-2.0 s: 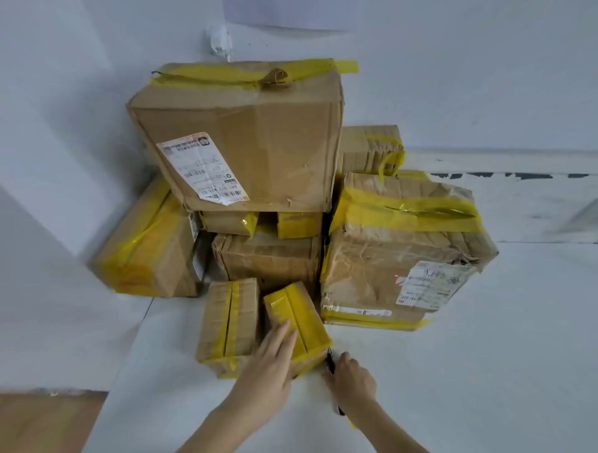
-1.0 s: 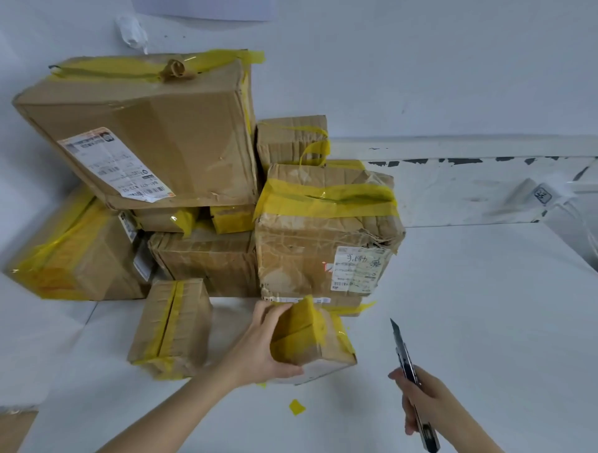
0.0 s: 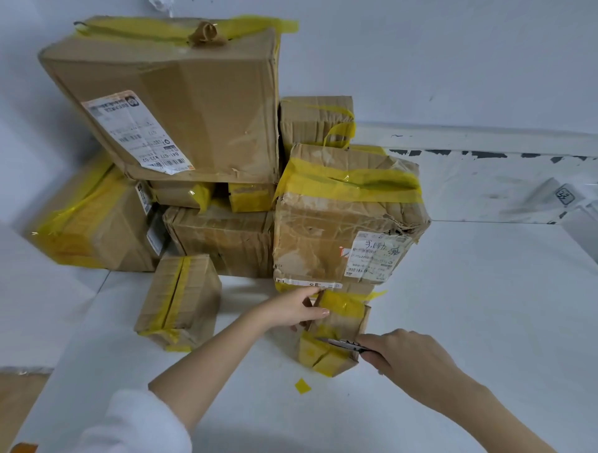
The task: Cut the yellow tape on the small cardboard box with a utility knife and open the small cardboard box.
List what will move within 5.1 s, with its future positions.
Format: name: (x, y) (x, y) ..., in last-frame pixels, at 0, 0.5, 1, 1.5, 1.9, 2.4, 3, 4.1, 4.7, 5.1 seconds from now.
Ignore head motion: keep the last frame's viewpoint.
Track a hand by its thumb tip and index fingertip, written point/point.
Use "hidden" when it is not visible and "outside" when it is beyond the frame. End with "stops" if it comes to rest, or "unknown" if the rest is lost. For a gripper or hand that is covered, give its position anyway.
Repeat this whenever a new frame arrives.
small cardboard box with yellow tape: (333, 333) (328, 331) (329, 332) (331, 332) (332, 334) (315, 328) (284, 331) (279, 330) (290, 332) (296, 333)
black utility knife: (353, 346) (342, 341) (346, 349) (364, 356) (377, 359) (358, 348) (301, 311) (281, 307) (316, 337) (338, 355)
left hand: (330, 308)/(324, 284) (324, 307)/(320, 287) (322, 310)/(323, 289) (323, 310)/(324, 289) (322, 312)/(322, 292) (289, 322)/(285, 301) (236, 317)/(239, 315) (259, 309)/(251, 307) (259, 312)/(253, 313) (261, 312)/(257, 313)
right hand: (359, 339)/(352, 337) (357, 334)/(344, 325) (376, 345)/(345, 323) (397, 355)/(378, 346) (397, 353)/(392, 348) (362, 358)/(348, 355) (304, 313)/(296, 316) (309, 308)/(296, 297) (342, 335)/(324, 339) (365, 358)/(342, 345)

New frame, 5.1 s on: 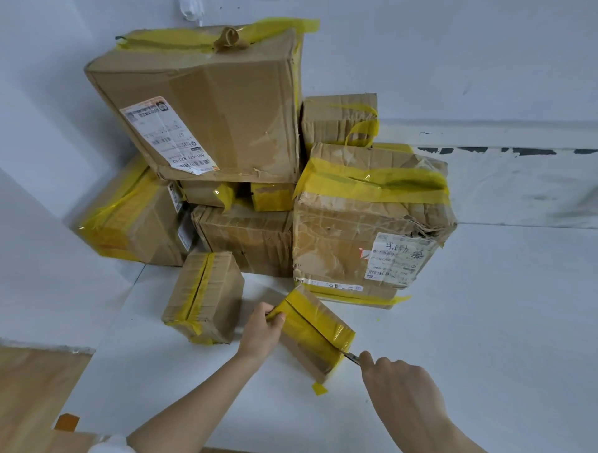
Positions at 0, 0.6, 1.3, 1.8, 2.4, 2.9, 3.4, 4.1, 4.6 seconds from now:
small cardboard box with yellow tape: (313, 333) (327, 340) (321, 341) (326, 338) (323, 340) (323, 340) (320, 341) (312, 341) (320, 347)
black utility knife: (354, 359) (405, 364) (475, 305) (465, 283) (463, 296) (454, 299) (454, 315) (485, 324) (407, 341)
left hand: (280, 310)/(276, 311) (313, 314)/(321, 292) (296, 312)/(285, 328) (296, 311)/(283, 326) (292, 313)/(282, 321) (292, 312)/(282, 316) (284, 309)/(280, 315) (270, 311)/(277, 324) (304, 320)/(283, 304)
right hand: (382, 365)/(359, 349) (391, 445)/(384, 395) (365, 332)/(357, 343) (351, 325)/(363, 346) (358, 334)/(366, 351) (359, 337)/(361, 354) (360, 353)/(370, 373) (385, 354)/(384, 371) (390, 356)/(383, 333)

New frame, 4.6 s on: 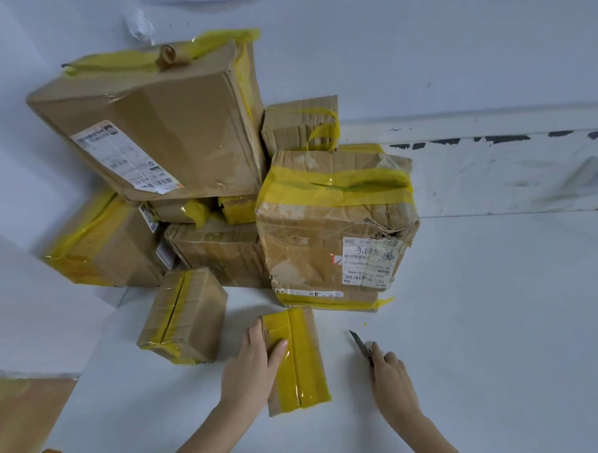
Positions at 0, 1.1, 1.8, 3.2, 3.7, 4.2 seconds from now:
small cardboard box with yellow tape: (295, 361) (296, 363) (286, 368) (298, 360) (297, 367) (297, 371)
black utility knife: (365, 352) (307, 412) stops
left hand: (282, 332)/(262, 317) (299, 333)/(273, 316) (273, 354)/(264, 324) (271, 450)/(276, 428) (287, 427)/(300, 410) (298, 440)/(279, 421)
right hand: (376, 362)/(370, 337) (289, 366)/(299, 318) (303, 398)/(324, 356) (306, 322)/(291, 304) (312, 322)/(297, 298) (309, 318)/(299, 318)

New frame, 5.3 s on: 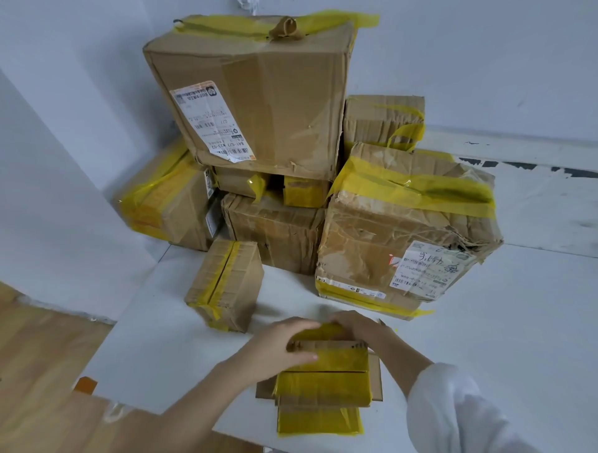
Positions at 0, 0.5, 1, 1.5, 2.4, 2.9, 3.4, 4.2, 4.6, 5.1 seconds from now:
small cardboard box with yellow tape: (322, 378) (332, 372) (355, 374) (350, 374) (343, 372) (350, 378) (343, 385) (309, 377) stops
black utility knife: (383, 324) (383, 324) (406, 370) (368, 340) (356, 351) (373, 400) (399, 430) (374, 374) (348, 357) (349, 373)
left hand: (317, 352)/(325, 324) (328, 361)/(295, 316) (334, 340)/(315, 322) (336, 340)/(323, 326) (337, 339)/(322, 328) (339, 339)/(325, 329) (322, 348)/(300, 353) (306, 336)/(289, 327) (290, 336)/(286, 330) (288, 332)/(284, 334)
right hand: (333, 326)/(332, 332) (397, 354)/(407, 346) (399, 364)/(408, 366) (367, 341)/(361, 309) (382, 366)/(367, 333) (415, 421)/(386, 387) outside/(402, 397) (378, 378)/(366, 390) (358, 354)/(349, 363) (358, 376)/(353, 386)

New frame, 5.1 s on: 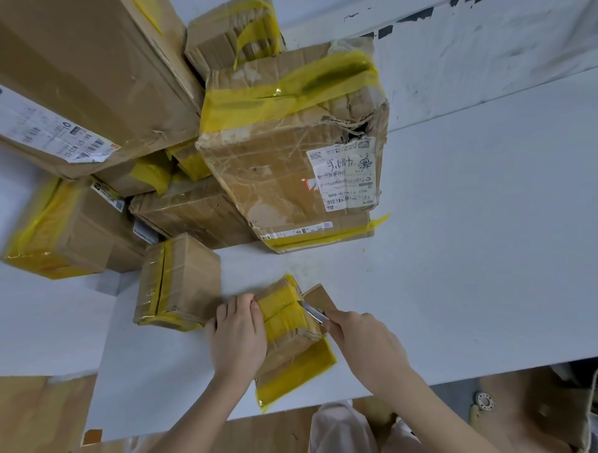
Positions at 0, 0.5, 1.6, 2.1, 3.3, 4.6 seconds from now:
small cardboard box with yellow tape: (285, 333) (286, 333) (292, 352) (287, 333) stops
black utility knife: (316, 314) (326, 348) hidden (328, 334) (329, 298) (365, 369)
left hand: (248, 304)/(251, 306) (247, 303)/(250, 302) (269, 309)/(279, 283) (245, 324)/(236, 328) (245, 304)/(251, 303) (243, 302)/(250, 305)
right hand: (326, 313)/(329, 323) (331, 330)/(343, 346) (317, 327)/(303, 320) (343, 299)/(336, 317) (334, 303)/(330, 316) (352, 339)/(349, 354)

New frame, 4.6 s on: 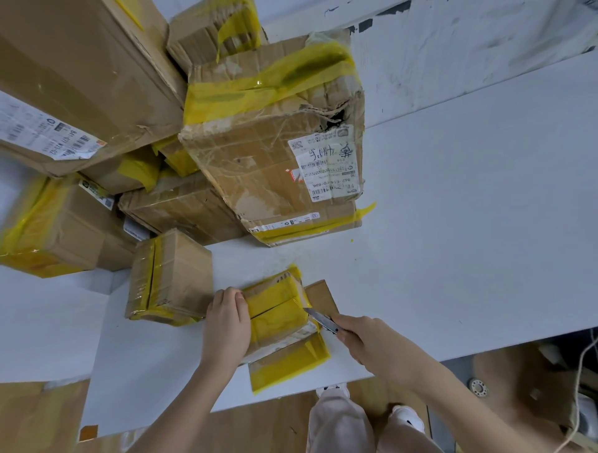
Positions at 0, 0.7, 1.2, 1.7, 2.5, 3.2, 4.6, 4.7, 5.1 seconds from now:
small cardboard box with yellow tape: (278, 322) (278, 337) (285, 319) (278, 320) (274, 321) (282, 317) (257, 325) (251, 317) (351, 281)
black utility knife: (326, 322) (351, 282) (301, 255) (120, 380) (120, 380) (120, 380) (120, 380) (120, 380) hidden
left hand: (234, 294)/(241, 296) (271, 305)/(235, 294) (276, 293)/(244, 284) (282, 310)/(258, 291) (255, 305)/(256, 304) (270, 355)/(267, 337) (209, 326)/(174, 319) (198, 316)/(142, 300) (317, 293)/(297, 263)
right hand: (339, 323)/(337, 338) (371, 282)/(371, 252) (349, 268)/(343, 238) (272, 318)/(272, 274) (272, 302)/(274, 266) (310, 287)/(279, 248) (272, 263)/(279, 254) (280, 254)/(285, 248) (412, 241)/(419, 249)

